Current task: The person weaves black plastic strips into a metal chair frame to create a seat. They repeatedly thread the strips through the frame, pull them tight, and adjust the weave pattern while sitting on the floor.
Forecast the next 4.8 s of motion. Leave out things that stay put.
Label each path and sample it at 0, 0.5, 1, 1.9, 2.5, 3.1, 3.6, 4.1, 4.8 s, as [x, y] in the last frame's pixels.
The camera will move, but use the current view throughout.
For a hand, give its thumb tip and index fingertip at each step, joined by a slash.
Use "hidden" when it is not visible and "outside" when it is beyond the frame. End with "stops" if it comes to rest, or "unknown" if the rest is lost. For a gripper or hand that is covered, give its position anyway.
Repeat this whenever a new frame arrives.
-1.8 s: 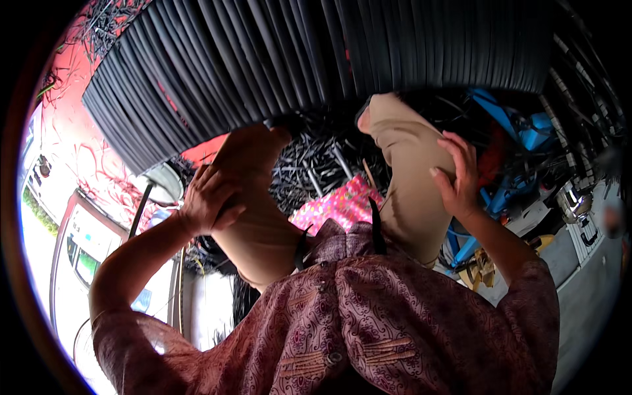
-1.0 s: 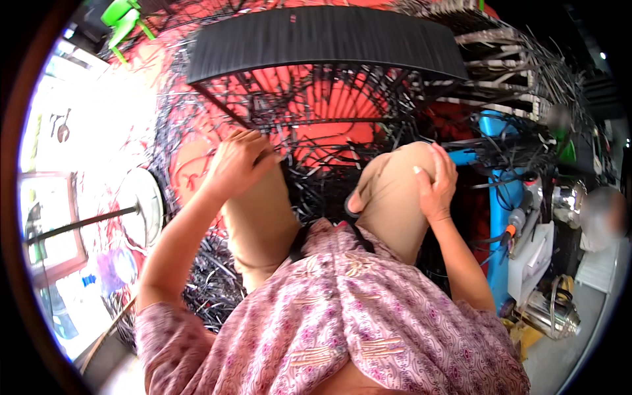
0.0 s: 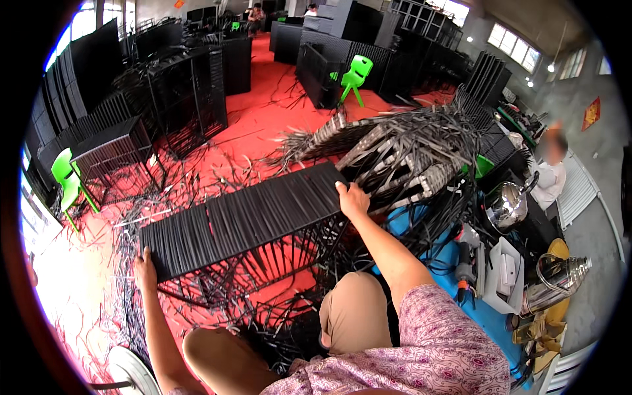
metal chair frame with black woven panel: [247, 235] [253, 231] [253, 231] [254, 228] [255, 232] [254, 236] [263, 245] [262, 252] [259, 257]
left hand: [145, 249]/[141, 259] [143, 248]/[136, 259] [136, 246]/[134, 250] [133, 246]/[132, 251] [137, 250]/[135, 259] [139, 262]/[133, 266] [142, 276]/[132, 280] [142, 287]/[137, 290] [143, 298]/[140, 282]
right hand: [339, 183]/[351, 187] [339, 186]/[348, 190] [336, 184]/[344, 191] [337, 183]/[343, 190] [340, 188]/[346, 195] [345, 195]/[348, 199] [353, 209]/[361, 209] [355, 219]/[367, 214] [358, 222]/[366, 223]

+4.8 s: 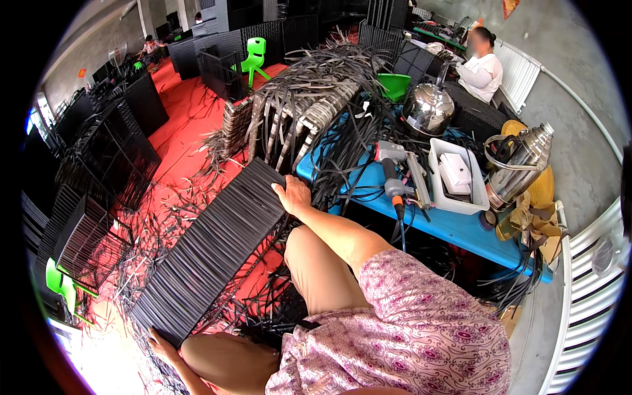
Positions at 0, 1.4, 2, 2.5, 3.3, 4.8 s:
metal chair frame with black woven panel: [212, 255] [204, 298] [197, 295] [195, 295] [196, 296] [174, 329]
left hand: [155, 340]/[146, 327] [159, 378]/[152, 369] [147, 365]/[148, 371] [142, 360]/[147, 369] [194, 305]/[174, 300] [213, 300]/[196, 299]
right hand: [276, 185]/[287, 182] [257, 224]/[263, 216] [250, 236]/[264, 218] [275, 196]/[261, 209] [270, 204]/[264, 208] [148, 316]/[135, 293]

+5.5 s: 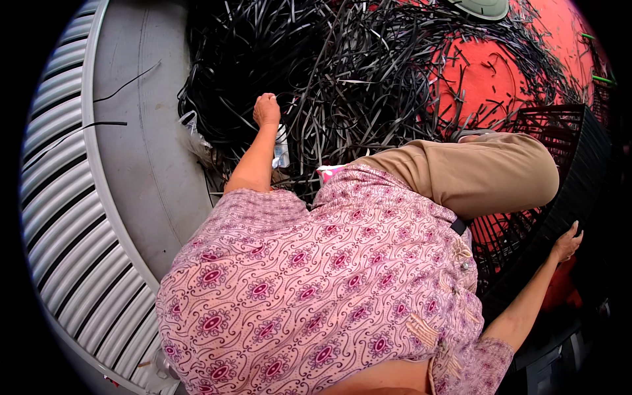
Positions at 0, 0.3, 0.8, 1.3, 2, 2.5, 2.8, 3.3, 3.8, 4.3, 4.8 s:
metal chair frame with black woven panel: [543, 202] [555, 210] [563, 200] [557, 196] [558, 201] [538, 232] stops
long black plastic strip: hidden hidden hidden [253, 71] [346, 92] [525, 294] [508, 294] [493, 337] outside [473, 379] [472, 333]
left hand: [272, 97]/[272, 95] [268, 98]/[264, 91] [265, 89]/[264, 93] [246, 71]/[253, 72] [356, 108]/[348, 114] [515, 291]/[497, 291] [473, 242]/[467, 227] [402, 58]/[399, 61] unknown
right hand: [577, 221]/[584, 232] [578, 222]/[584, 232] [578, 219]/[584, 230] [577, 218]/[584, 228] [583, 226]/[587, 227] [546, 317]/[559, 292] [535, 333]/[538, 329] outside outside outside [461, 331]/[453, 323]

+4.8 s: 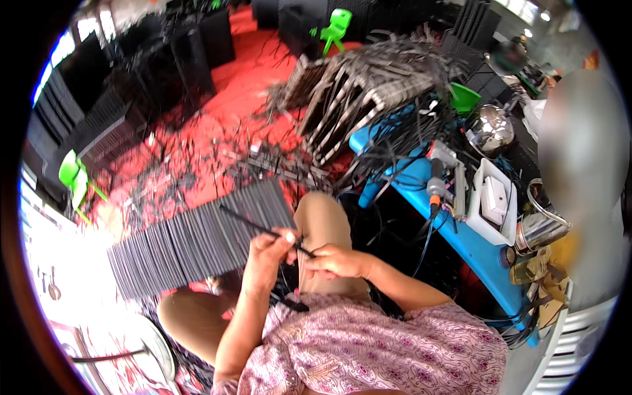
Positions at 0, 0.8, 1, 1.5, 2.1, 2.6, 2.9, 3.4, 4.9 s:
long black plastic strip: [296, 247] [271, 250] [278, 265] [298, 277] [293, 283] [294, 280] [297, 278] [287, 277] [288, 279]
left hand: [291, 234]/[296, 236] [248, 242]/[252, 243] [241, 251]/[242, 247] [266, 264]/[270, 262] [261, 265]/[264, 262] [257, 267]/[261, 264] [258, 269]/[261, 265] [260, 270]/[261, 266] [277, 279]/[274, 275]
right hand: [307, 263]/[312, 276] [299, 261]/[298, 266] [297, 262]/[294, 268] [298, 257]/[304, 270] [294, 272]/[300, 283] [293, 268]/[294, 272] [293, 262]/[293, 259] [294, 271]/[286, 273] [291, 283]/[289, 281]

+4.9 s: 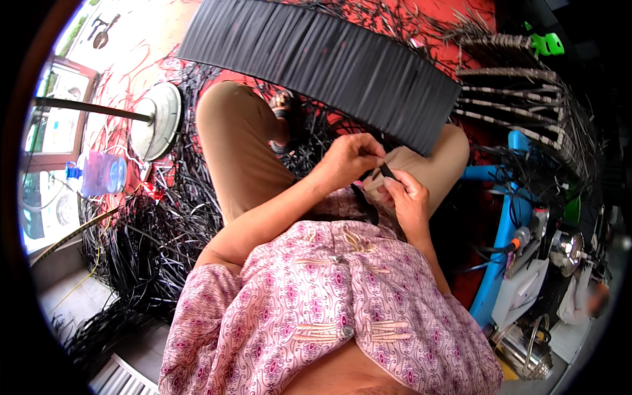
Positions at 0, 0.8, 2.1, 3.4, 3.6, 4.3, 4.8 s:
metal chair frame with black woven panel: [326, 64] [326, 64] [326, 64] [326, 64] [326, 64] [301, 102] [310, 113]
long black plastic strip: [388, 173] [390, 179] [388, 185] [380, 166] [433, 146] [409, 169] [406, 181]
left hand: [380, 163]/[380, 157] [382, 161]/[385, 161] [366, 144]/[369, 144] [373, 151]/[375, 150] [376, 124]/[376, 113] [326, 138]/[324, 109] [314, 137]/[319, 122]
right hand: [389, 180]/[384, 174] [398, 178]/[385, 177] [403, 203]/[399, 201] [392, 173]/[386, 170] [439, 143]/[430, 143] [414, 172]/[402, 172] [413, 186]/[404, 192]

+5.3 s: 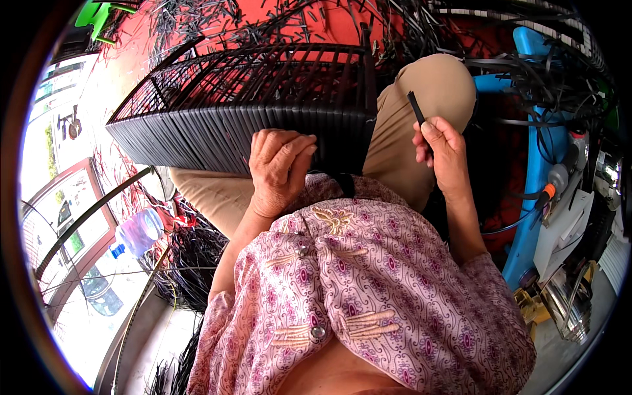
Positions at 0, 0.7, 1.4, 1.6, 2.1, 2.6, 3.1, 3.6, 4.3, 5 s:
metal chair frame with black woven panel: [252, 118] [249, 105] [226, 102] [222, 101] [193, 107] [226, 92] [232, 90] [236, 89] [243, 74] [242, 43]
long black plastic strip: [419, 114] [433, 104] outside outside [407, 16] [357, 106] [391, 73] [395, 68] [382, 78] [399, 54]
left hand: [307, 145]/[309, 137] [384, 126]/[379, 94] [268, 113]/[254, 93] [235, 116]/[215, 95] [286, 11]/[265, 20] [354, 12]/[354, 10] [358, 22]/[365, 19] [357, 67]/[383, 56] [361, 52]/[374, 46] outside
right hand: [427, 123]/[416, 128] [440, 111]/[426, 114] outside outside [455, 30]/[448, 43] [372, 115]/[383, 107] [393, 97]/[403, 92] [366, 110]/[375, 105] [372, 121]/[380, 114] [409, 62]/[398, 68]

